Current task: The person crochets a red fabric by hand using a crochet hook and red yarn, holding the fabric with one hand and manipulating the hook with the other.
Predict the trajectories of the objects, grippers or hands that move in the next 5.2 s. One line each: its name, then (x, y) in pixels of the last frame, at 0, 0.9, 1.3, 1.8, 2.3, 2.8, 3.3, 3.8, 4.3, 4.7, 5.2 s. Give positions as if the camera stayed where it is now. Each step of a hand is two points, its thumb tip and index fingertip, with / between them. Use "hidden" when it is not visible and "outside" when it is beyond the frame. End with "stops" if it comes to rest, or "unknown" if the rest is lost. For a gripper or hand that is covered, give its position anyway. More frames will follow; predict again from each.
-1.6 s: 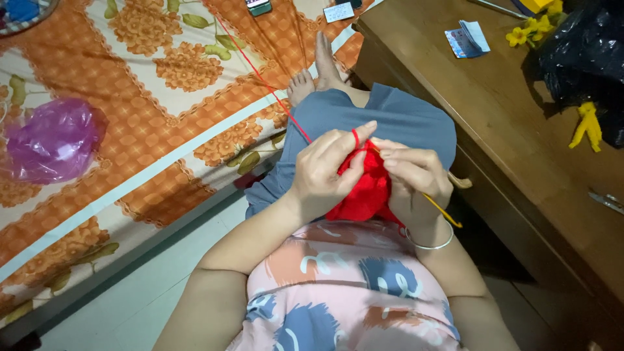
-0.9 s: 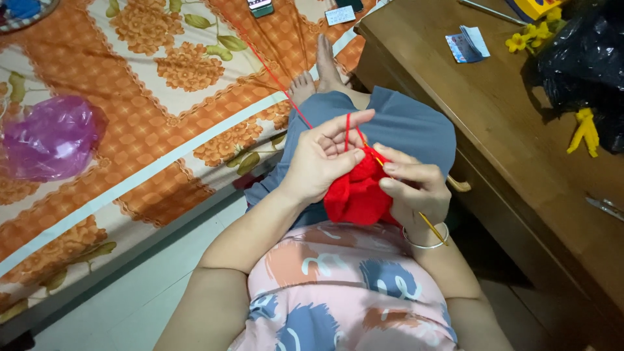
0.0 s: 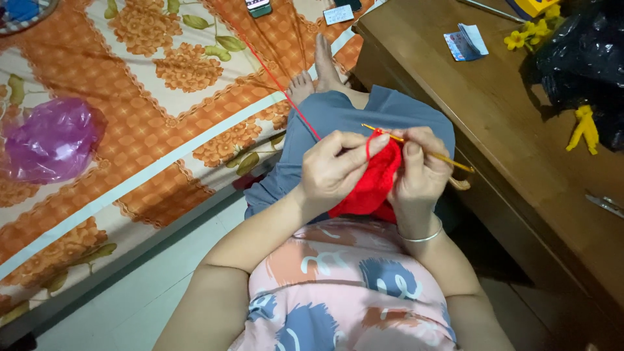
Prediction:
red crocheted fabric: (372, 183) (362, 193) (360, 194) (360, 200) (360, 193) (367, 192) (369, 195) (370, 195) (372, 195) (374, 193) (364, 196)
gold crochet hook: (419, 149) (427, 168) (429, 174) (436, 178) (418, 150) (431, 150) (441, 155) (453, 165) (450, 169) (440, 197) (402, 192)
left hand: (371, 154)/(382, 142) (372, 156)/(356, 103) (368, 159)/(360, 107) (358, 163)/(368, 120) (374, 160)/(377, 119) (367, 160)/(370, 124) (369, 164)/(370, 127) (369, 163)/(371, 128) (369, 159)/(373, 129) (366, 154)/(376, 132) (371, 158)/(364, 114)
right hand: (412, 145)/(409, 135) (411, 162)/(409, 160) (417, 168)/(409, 167) (430, 170)/(415, 169) (424, 147)/(414, 143) (431, 146)/(423, 139) (443, 150)/(433, 141) (450, 159)/(436, 149) (445, 160)/(431, 153) (408, 166)/(399, 167) (379, 171)/(383, 172)

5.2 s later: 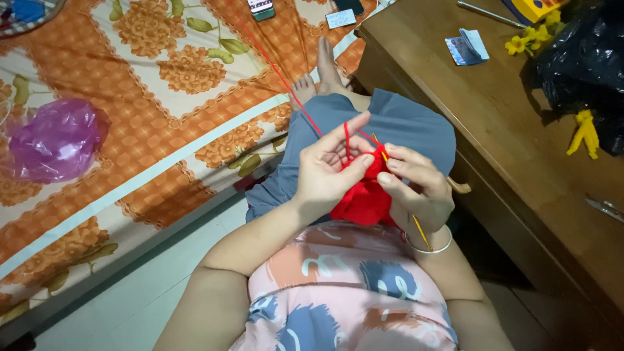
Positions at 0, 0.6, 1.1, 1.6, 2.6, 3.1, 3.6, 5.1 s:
gold crochet hook: (403, 193) (431, 193) (426, 198) (422, 199) (406, 196) (405, 196) (403, 191) (427, 164)
left hand: (372, 159)/(365, 115) (367, 159)/(369, 133) (365, 156)/(372, 131) (368, 156)/(371, 128) (374, 160)/(368, 114) (375, 162)/(369, 117) (375, 159)/(373, 120) (380, 160)/(381, 129)
right hand: (380, 172)/(384, 173) (421, 186)/(412, 180) (414, 190)/(406, 183) (410, 186)/(402, 183) (383, 191)/(401, 180) (383, 189)/(396, 177) (380, 178)/(390, 173) (413, 160)/(407, 152)

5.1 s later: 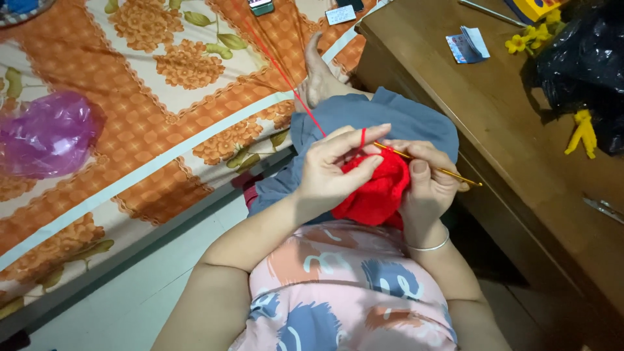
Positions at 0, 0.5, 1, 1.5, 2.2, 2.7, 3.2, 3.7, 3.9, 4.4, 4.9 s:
red crocheted fabric: (375, 190) (375, 190) (384, 171) (376, 190) (370, 196) (367, 197) (365, 199) (363, 201) (361, 201) (372, 197) (388, 175)
gold crochet hook: (427, 164) (430, 182) (429, 128) (432, 157) (433, 171) (440, 174) (442, 173) (440, 170) (428, 159) (415, 148) (433, 125)
left hand: (380, 160)/(382, 128) (373, 149)/(382, 129) (376, 151)/(386, 141) (386, 152)/(377, 94) (382, 161)/(361, 100) (378, 163)/(364, 101) (375, 165)/(372, 105) (367, 162)/(375, 111) (367, 161)/(375, 113) (393, 161)/(393, 111) (362, 153)/(393, 94)
right hand: (414, 160)/(408, 151) (401, 150)/(397, 156) (435, 130)/(437, 116) (427, 155)/(430, 146) (413, 166)/(413, 164) (428, 168)/(419, 168) (438, 167)/(423, 164) (446, 168)/(426, 160) (446, 154)/(429, 148) (415, 149)/(409, 142) (432, 124)/(428, 119)

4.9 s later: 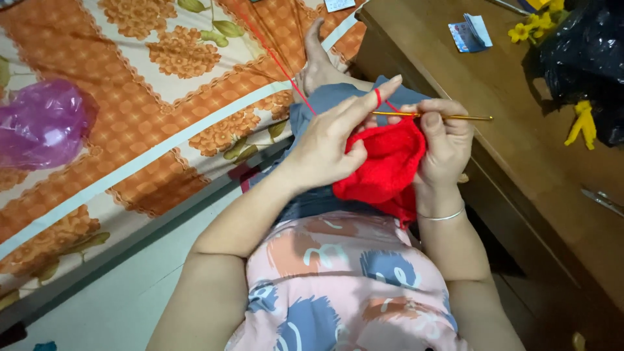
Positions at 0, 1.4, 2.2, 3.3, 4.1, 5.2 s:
red crocheted fabric: (385, 166) (369, 167) (363, 171) (353, 174) (350, 175) (326, 125)
gold crochet hook: (431, 115) (438, 83) (428, 89) (418, 104) (413, 100) hidden
red yarn strand: (297, 90) (294, 63) (288, 63) (286, 66) (284, 66) (223, 39)
left hand: (360, 143)/(391, 82) (374, 124)/(394, 34) (385, 103)/(387, 26) (369, 124)/(382, 53) (380, 125)/(379, 98) (290, 52)/(290, 45)
right hand: (431, 114)/(426, 109) (435, 85)/(433, 75) (416, 91)/(415, 82) (403, 100)/(405, 95) (389, 100)/(398, 88) (313, 198)/(295, 165)

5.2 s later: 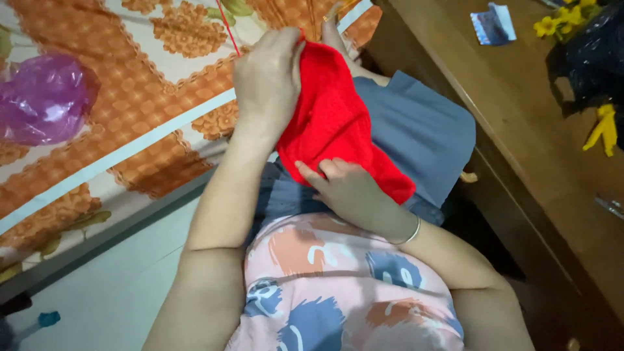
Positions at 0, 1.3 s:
red crocheted fabric: (331, 122) (313, 123)
red yarn strand: (229, 31) (210, 29)
left hand: (298, 46)/(297, 39) (238, 60)/(241, 55)
right hand: (317, 196)/(299, 162) (367, 149)/(366, 99)

